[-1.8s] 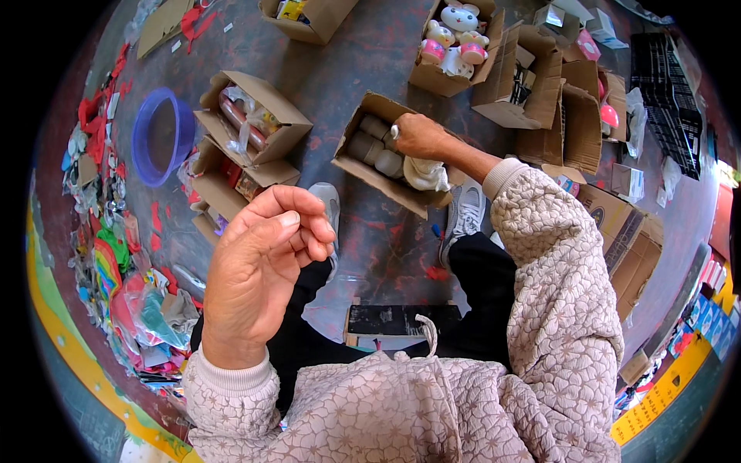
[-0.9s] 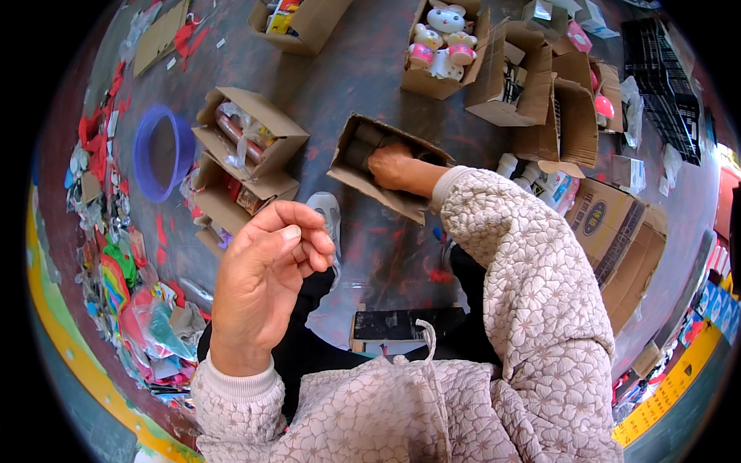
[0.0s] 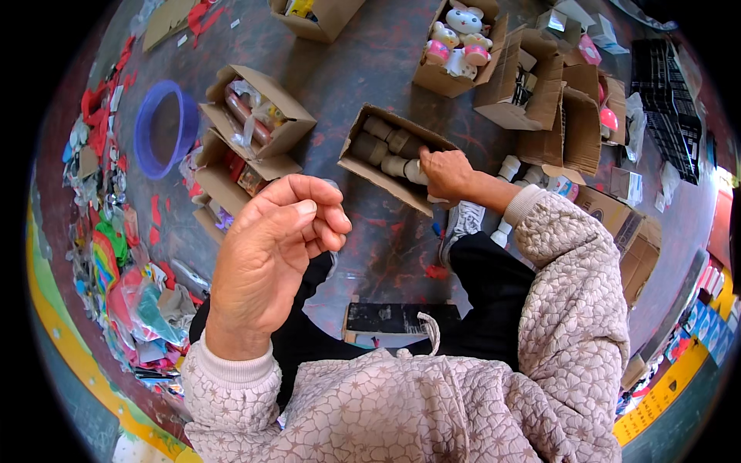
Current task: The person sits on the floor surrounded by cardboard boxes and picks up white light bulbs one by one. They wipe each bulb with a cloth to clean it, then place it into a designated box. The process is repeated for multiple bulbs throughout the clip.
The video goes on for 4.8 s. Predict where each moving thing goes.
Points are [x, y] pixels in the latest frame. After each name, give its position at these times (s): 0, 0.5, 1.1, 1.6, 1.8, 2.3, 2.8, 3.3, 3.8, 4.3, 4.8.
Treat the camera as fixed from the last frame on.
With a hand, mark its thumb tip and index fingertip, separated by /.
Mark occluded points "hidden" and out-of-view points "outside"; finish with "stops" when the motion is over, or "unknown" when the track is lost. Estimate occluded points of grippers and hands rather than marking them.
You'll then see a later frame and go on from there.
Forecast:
off-white cloth: [438, 194] [436, 191] [430, 197] [424, 206] [425, 202] [420, 195] [436, 202] [449, 177] [495, 165] [383, 131] [524, 271]
white light bulb: [415, 171] [399, 166] [389, 163] [388, 172] [386, 172] [387, 173] [400, 179] stops
left hand: [304, 202]/[328, 194] [320, 194]/[342, 188] [309, 199]/[334, 194] [313, 196]/[337, 192] [313, 197]/[336, 193] [315, 194]/[337, 188] [308, 187]/[333, 182] [379, 132]/[436, 121] [489, 196]/[492, 123] [304, 132]/[387, 82] [364, 176]/[389, 124]
right hand: [434, 181]/[433, 165] [422, 178]/[418, 170] [408, 183]/[417, 174] [407, 187]/[410, 180] [401, 183]/[403, 178] [391, 175]/[392, 168] [413, 184]/[415, 178] [438, 99]/[426, 109] [544, 112]/[567, 98] [349, 188]/[386, 98] [530, 260]/[526, 261]

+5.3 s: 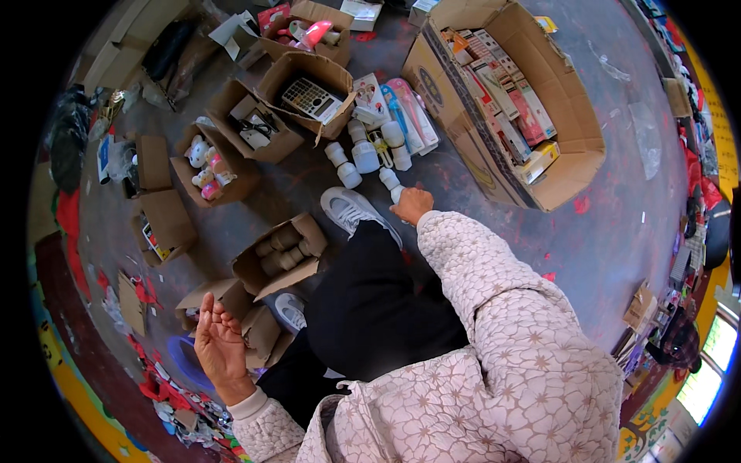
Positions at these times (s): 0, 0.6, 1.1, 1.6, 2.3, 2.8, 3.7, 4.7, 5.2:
off-white cloth: [417, 207] [412, 216] [418, 225] [303, 243] [177, 368] [206, 364] [167, 378] [172, 359] [139, 343]
white light bulb with tapered neck: [393, 185] [395, 186] [392, 199] [236, 225] [179, 318] [169, 334] [157, 326] [154, 325] [205, 326]
left hand: [204, 313]/[209, 292] [209, 311]/[213, 296] [208, 312]/[213, 298] [194, 274]/[211, 241] [151, 346]/[153, 319] [144, 360]/[148, 327] [153, 352]/[156, 329] [152, 351]/[158, 322] [169, 330]/[166, 296]
right hand: [393, 209]/[406, 200] [397, 208]/[412, 196] [396, 217]/[403, 217] [265, 260]/[277, 229] [179, 371]/[165, 357] [179, 375]/[185, 348] [191, 384]/[161, 379] [193, 368]/[160, 346] [169, 360]/[139, 354]

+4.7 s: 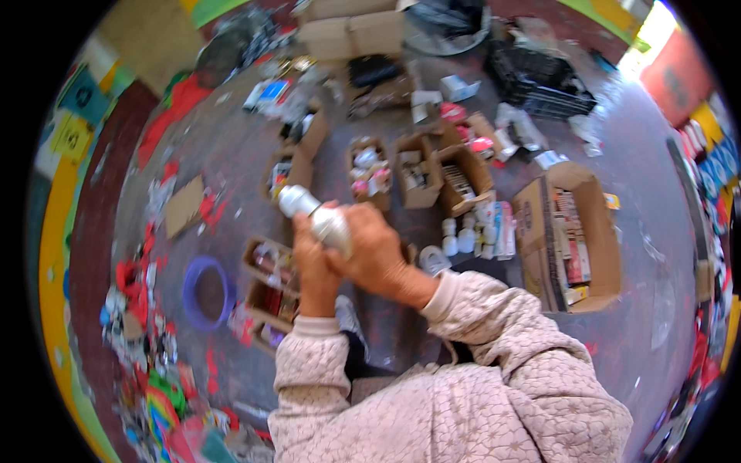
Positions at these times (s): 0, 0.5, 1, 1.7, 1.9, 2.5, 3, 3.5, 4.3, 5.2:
off-white cloth: [331, 227] [336, 192] [355, 233] [344, 217] [393, 222] [379, 221] [363, 201] [351, 205] [300, 213] [301, 225]
white light bulb with tapered neck: [303, 207] [336, 246] [293, 227] [319, 226] [318, 225] [342, 239] [338, 242] [343, 236] [352, 224] [394, 263]
left hand: [296, 215]/[330, 205] [327, 218]/[340, 201] [283, 220]/[297, 201] [298, 213]/[324, 198] [292, 217]/[317, 199] [328, 221]/[361, 212] [323, 223]/[352, 210] [329, 220]/[344, 211] [286, 220]/[296, 211] [284, 236]/[289, 229]
right hand: [335, 249]/[341, 210] [337, 224]/[330, 195] [352, 206]/[346, 211] [344, 228]/[340, 220] [394, 176]/[385, 181] [374, 190]/[369, 194] [362, 190]/[357, 191] [346, 212]/[347, 195] [353, 232]/[351, 229] [388, 272]/[390, 269]

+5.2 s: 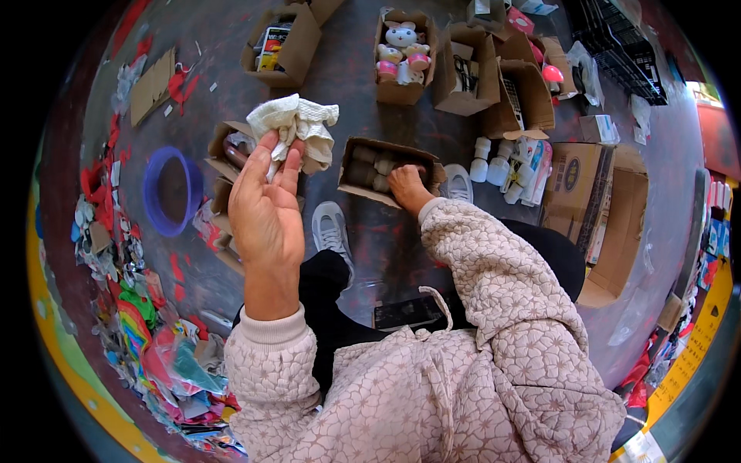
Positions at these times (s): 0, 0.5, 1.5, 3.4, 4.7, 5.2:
off-white cloth: [292, 127] [303, 135] [392, 121] [407, 186] [448, 228] [361, 191]
white light bulb with yellowish band: [527, 190] [527, 190] [527, 190] [513, 182] [496, 162] [311, 112]
left hand: [259, 148]/[271, 132] [271, 157]/[276, 142] [399, 113]/[384, 100] [392, 142]/[400, 127] [465, 129]/[485, 120] [248, 115]/[296, 77]
right hand: [396, 183]/[398, 179] [384, 178]/[391, 174] [415, 100]/[379, 107] [502, 198]/[507, 202] [529, 216]/[505, 202] [381, 153]/[350, 156]

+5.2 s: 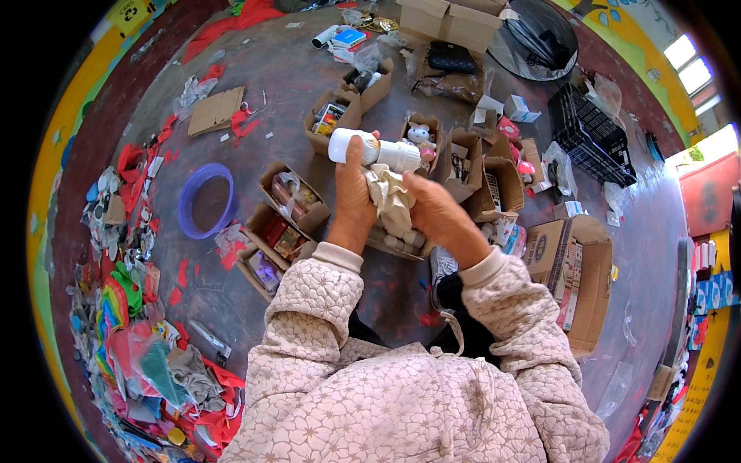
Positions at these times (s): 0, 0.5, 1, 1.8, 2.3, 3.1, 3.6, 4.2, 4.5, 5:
off-white cloth: [390, 197] [450, 159] [420, 196] [429, 166] [463, 158] [448, 170] [437, 160] [414, 179] [451, 171] [452, 183]
white light bulb with yellowish band: [374, 152] [377, 158] [372, 154] [385, 157] [390, 182] [418, 214] [413, 208] [385, 199] [388, 192] [369, 178]
left hand: [349, 138]/[369, 133] [352, 140]/[365, 141] [338, 139]/[368, 141] [364, 140]/[386, 139] [369, 148]/[403, 155] [436, 225]/[438, 206] [429, 205]/[428, 193] [368, 159]/[399, 167] [373, 156]/[407, 164] [347, 146]/[370, 150]
right hand: [407, 171]/[387, 179] [452, 171]/[456, 155] [429, 201]/[432, 193] [409, 184]/[422, 158] [465, 146]/[458, 149] [438, 173]/[441, 163] [430, 163]/[439, 154] [410, 180]/[407, 167] [454, 144]/[442, 150] [441, 159]/[438, 158]

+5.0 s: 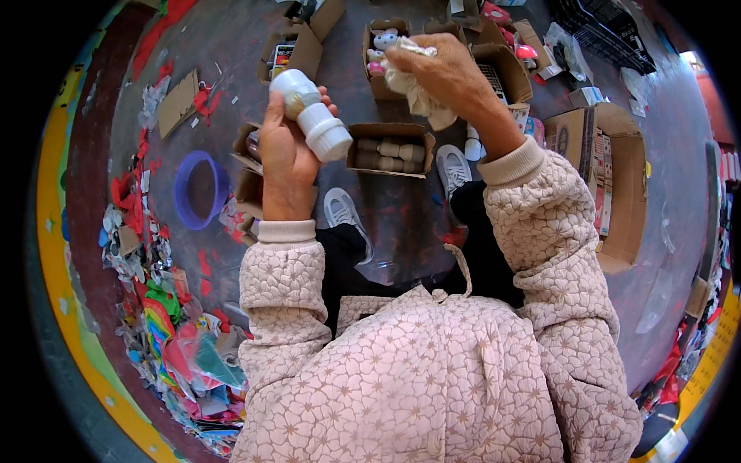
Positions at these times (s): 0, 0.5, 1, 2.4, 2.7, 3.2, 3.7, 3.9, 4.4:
off-white cloth: [417, 86] [401, 134] [410, 131] [413, 161] [415, 166] [397, 155] [408, 123] [413, 108] [574, 245]
white light bulb with yellowish band: [310, 115] [344, 113] [363, 111] [390, 157] [391, 158] [369, 149] [370, 156] [379, 159] [379, 159]
left hand: [271, 91]/[305, 81] [317, 85]/[340, 81] [328, 89]/[344, 80] [297, 107]/[308, 100] [293, 112]/[302, 104] [293, 110]/[300, 101] [299, 112]/[303, 101] [299, 106]/[303, 97] [434, 194]/[440, 186]
right hand: [391, 61]/[389, 61] [352, 105]/[371, 113] [361, 121]/[376, 119] [400, 157]/[396, 152] [400, 159]/[398, 154] [368, 151]/[377, 151] [377, 153]/[379, 152] [393, 95]/[395, 92] [573, 229]/[568, 221]

